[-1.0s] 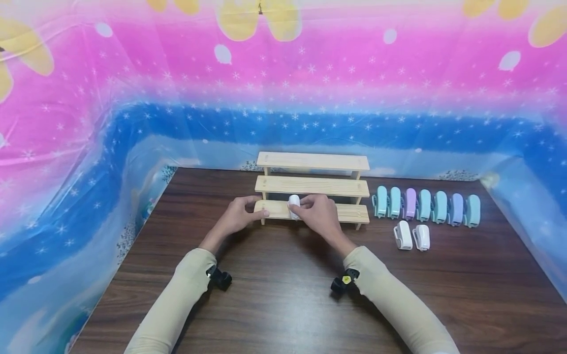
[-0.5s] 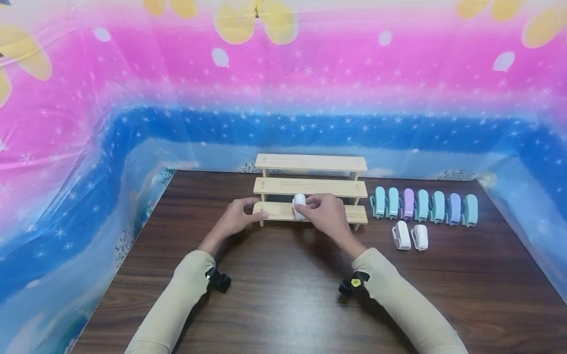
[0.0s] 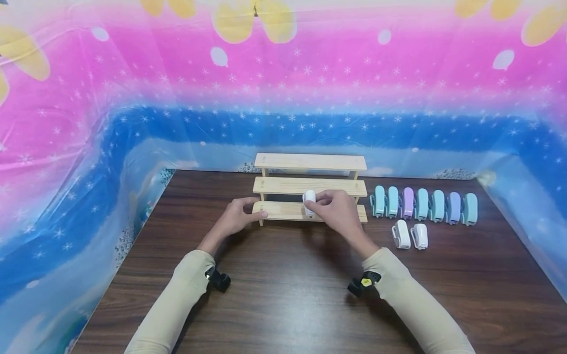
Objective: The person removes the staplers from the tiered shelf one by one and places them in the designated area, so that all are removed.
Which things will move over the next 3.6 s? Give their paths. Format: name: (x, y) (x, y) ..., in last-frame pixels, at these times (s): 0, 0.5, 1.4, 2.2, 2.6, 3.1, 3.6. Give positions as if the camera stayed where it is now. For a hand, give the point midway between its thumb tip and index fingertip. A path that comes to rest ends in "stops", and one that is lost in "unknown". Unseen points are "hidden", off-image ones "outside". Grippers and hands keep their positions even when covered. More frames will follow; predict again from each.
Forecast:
white mini stapler: (309, 203) (324, 200) (369, 197) (407, 205) (428, 212) (445, 227) (441, 235)
right hand: (302, 200) (316, 198) (359, 195) (397, 202) (418, 208) (435, 221) (433, 228)

